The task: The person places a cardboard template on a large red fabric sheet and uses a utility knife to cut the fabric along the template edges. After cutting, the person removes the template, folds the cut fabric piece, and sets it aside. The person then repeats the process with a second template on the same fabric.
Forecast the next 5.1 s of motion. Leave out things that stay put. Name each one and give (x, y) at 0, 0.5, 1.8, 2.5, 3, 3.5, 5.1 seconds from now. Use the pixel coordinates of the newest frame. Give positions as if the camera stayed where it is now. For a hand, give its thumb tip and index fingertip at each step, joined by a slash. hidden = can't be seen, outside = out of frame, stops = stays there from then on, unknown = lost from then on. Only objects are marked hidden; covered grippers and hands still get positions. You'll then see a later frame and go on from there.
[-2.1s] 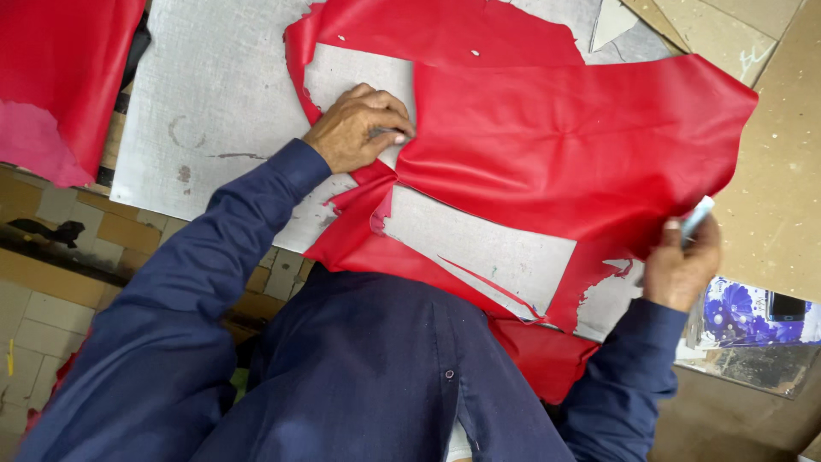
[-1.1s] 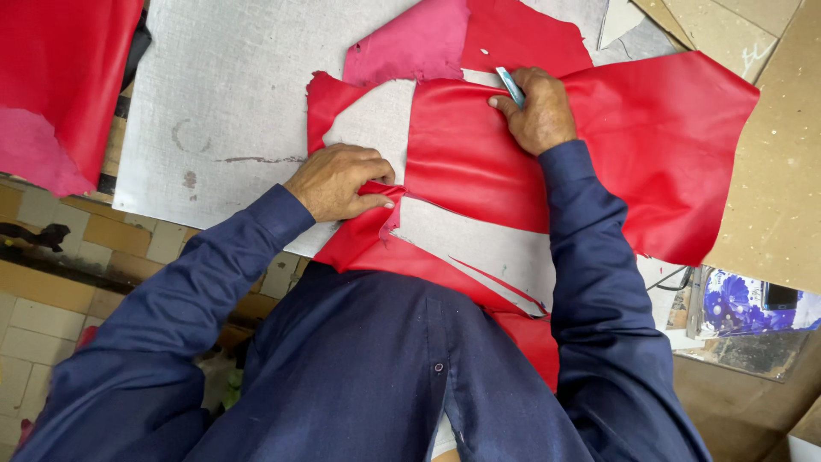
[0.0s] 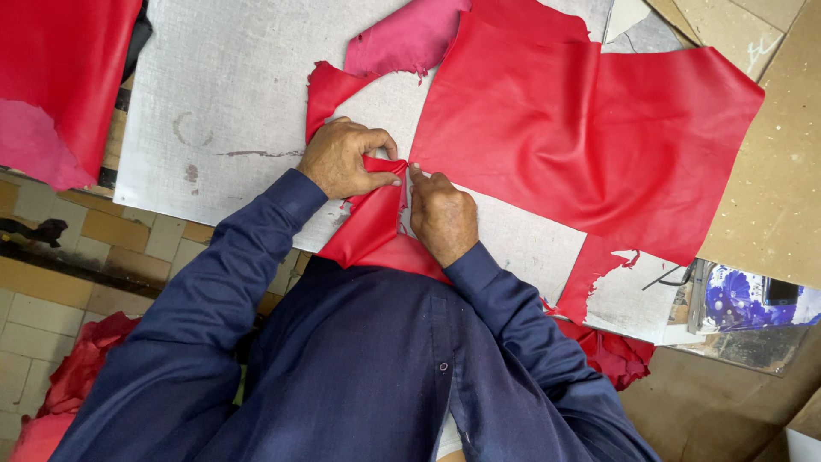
light blue utility knife: (492, 178) (530, 177) (628, 185) (628, 186) (624, 187) (625, 191) (709, 176)
cut red leather panel with pink underside: (588, 148) (588, 148) (520, 155) (546, 175) (536, 65) outside hidden
ragged red leather sheet: (375, 241) (380, 251) (428, 274) (428, 274) (428, 274) (428, 274) (519, 167)
left hand: (396, 184)/(389, 157) (407, 155)/(402, 112) (529, 154)/(532, 113) (532, 161)/(493, 113) (516, 32)/(535, 8) outside unknown
right hand: (416, 189)/(416, 167) (530, 196)/(535, 166) (621, 181)/(631, 186) (621, 183)/(632, 182) (616, 184)/(628, 185) (618, 186)/(628, 189) (670, 179)/(693, 174)

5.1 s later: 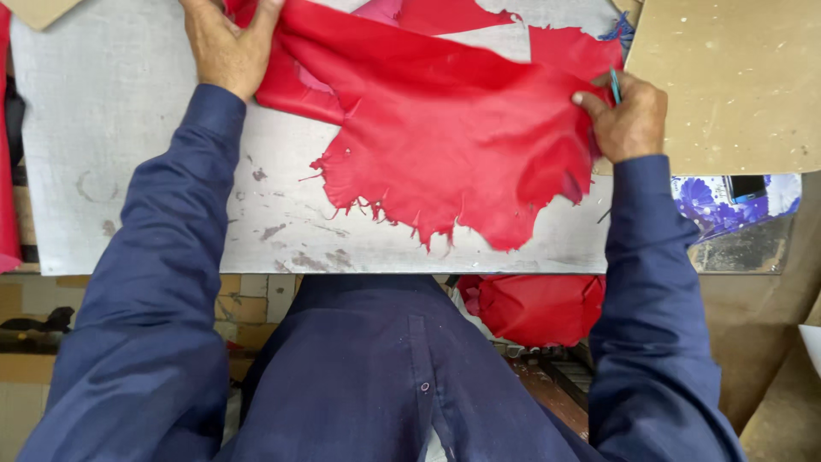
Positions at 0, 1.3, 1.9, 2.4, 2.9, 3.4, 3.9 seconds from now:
light blue utility knife: (614, 87) (702, 16) (462, 200) (523, 179) (606, 150) (727, 109) (653, 67)
ragged red leather sheet: (449, 135) outside (443, 100) (477, 153) (503, 144) (287, 46) outside
right hand: (578, 102)/(598, 89) (660, 39)/outside (469, 210)/(465, 171) (589, 226)/(576, 173) (778, 161)/(774, 123) (711, 119)/(670, 69) (659, 73)/(657, 28)

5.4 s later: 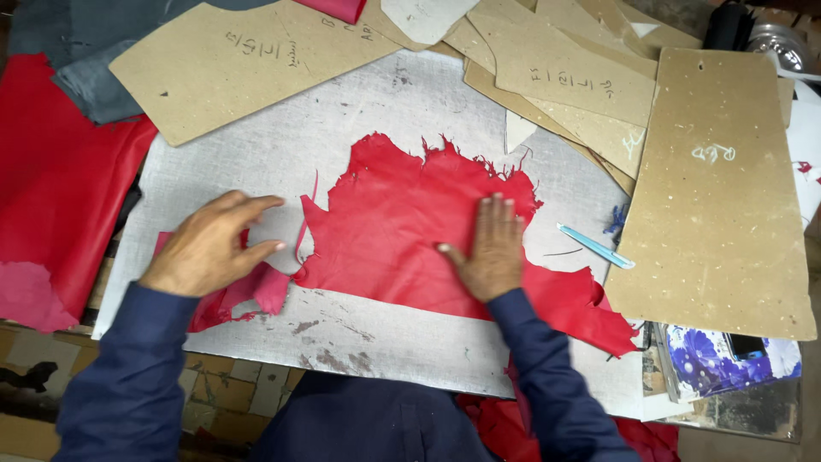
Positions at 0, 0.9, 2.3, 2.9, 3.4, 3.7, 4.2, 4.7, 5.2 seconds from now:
arched brown cardboard template: hidden hidden (428, 305) (455, 249) (453, 249) (451, 248) (452, 248) stops
white octagonal template: (426, 13) outside (456, 138) stops
left hand: (280, 248)/(280, 202) (430, 26)/outside (370, 267)/(379, 248) (407, 314)/(401, 275) (406, 313)/(400, 287) (408, 315)/(400, 289) (407, 319)/(406, 293) (407, 312)/(408, 290) (409, 312)/(409, 289)
right hand: (439, 250)/(488, 198) (450, 264)/(511, 235) (469, 340)/(483, 312) (452, 322)/(484, 288) (478, 325)/(487, 307) (484, 321)/(492, 309) (485, 326)/(493, 315) (481, 322)/(490, 316) (498, 285)/(515, 272)

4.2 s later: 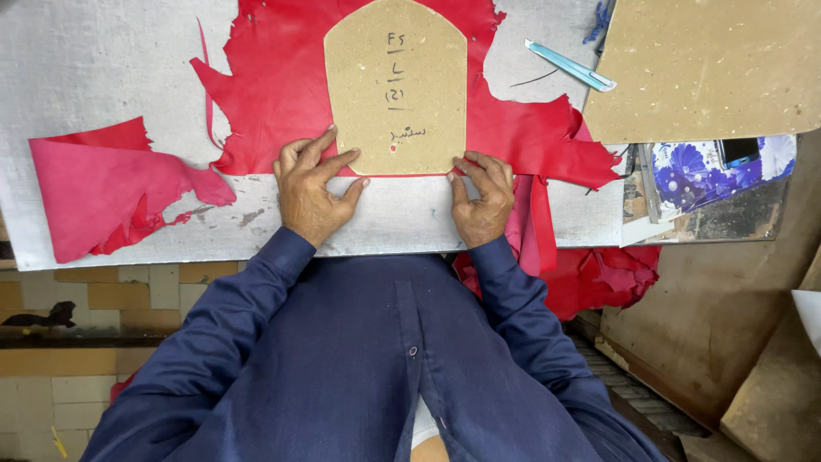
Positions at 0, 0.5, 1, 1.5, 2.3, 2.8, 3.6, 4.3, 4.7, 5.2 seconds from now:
white octagonal template: outside outside outside outside (295, 93) (283, 96) (275, 80) stops
left hand: (364, 184)/(355, 155) (363, 177)/(358, 151) (365, 176)/(358, 149) (366, 174)/(347, 137) (270, 154)/(253, 122) (256, 159)/(242, 140) (365, 180)/(356, 152) (363, 174)/(362, 155) (369, 180)/(360, 156) (370, 181)/(360, 157)
right hand: (452, 175)/(458, 161) (447, 173)/(456, 163) (456, 123)/(473, 102) outside (340, 158)/(357, 129) (330, 166)/(335, 150) (445, 178)/(459, 148) (451, 175)/(463, 150) (453, 175)/(463, 153) (451, 178)/(461, 160)

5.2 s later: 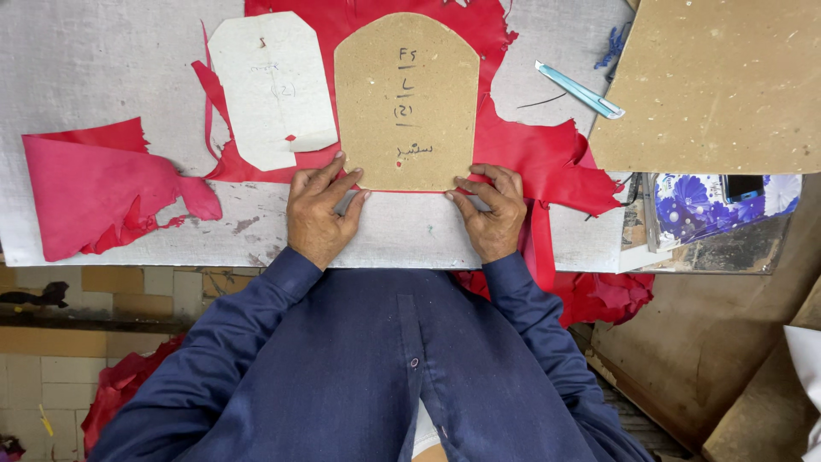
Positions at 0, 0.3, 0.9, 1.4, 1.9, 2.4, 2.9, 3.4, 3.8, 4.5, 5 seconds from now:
light blue utility knife: (579, 91) (579, 91) (565, 80) (574, 50) (355, 35) (400, 22) (445, 9) (514, 78) (484, 81) (472, 222) (337, 94)
left hand: (366, 195)/(357, 170) (366, 195)/(358, 170) (423, 176)/(412, 99) (423, 187)/(432, 96) (417, 165)/(442, 93) (419, 161)/(447, 94) (417, 176)/(447, 95) (422, 193)/(447, 96) (410, 182)/(443, 92) (400, 162)/(435, 89) (355, 63)/(442, 58)
right hand: (448, 197)/(460, 179) (448, 195)/(459, 179) (577, 94)/(583, 64) (565, 33)/(558, 10) (386, 29)/(347, 30) (369, 27)/(352, 29) (446, 10)/(431, 5) (521, 86)/(512, 72) (477, 93)/(487, 69) (465, 217)/(472, 197) (331, 107)/(335, 73)

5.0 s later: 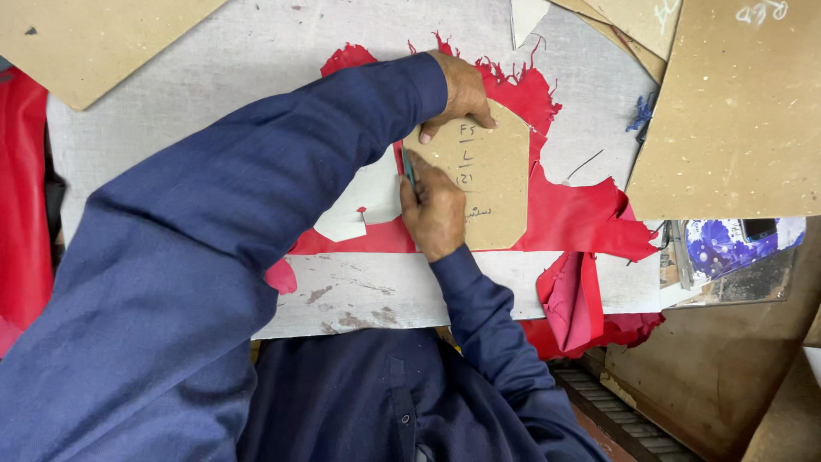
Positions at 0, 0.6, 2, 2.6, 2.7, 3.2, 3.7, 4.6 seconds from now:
light blue utility knife: (408, 168) (408, 170) (503, 273) (498, 266) (508, 260) (525, 255) (541, 250) (547, 224)
left hand: (416, 136)/(493, 129) (418, 137)/(495, 130) (420, 216)/(490, 144) (424, 222)/(497, 138) (423, 223)/(497, 137) (421, 217)/(498, 133) (413, 215)/(494, 134) (426, 220)/(502, 135)
right hand: (405, 182)/(411, 152) (404, 174)/(405, 151) (516, 286)/(502, 273) (515, 271)/(500, 263) (527, 263)/(514, 254) (464, 261)/(448, 248) (562, 255)/(541, 245) (569, 228)/(550, 218)

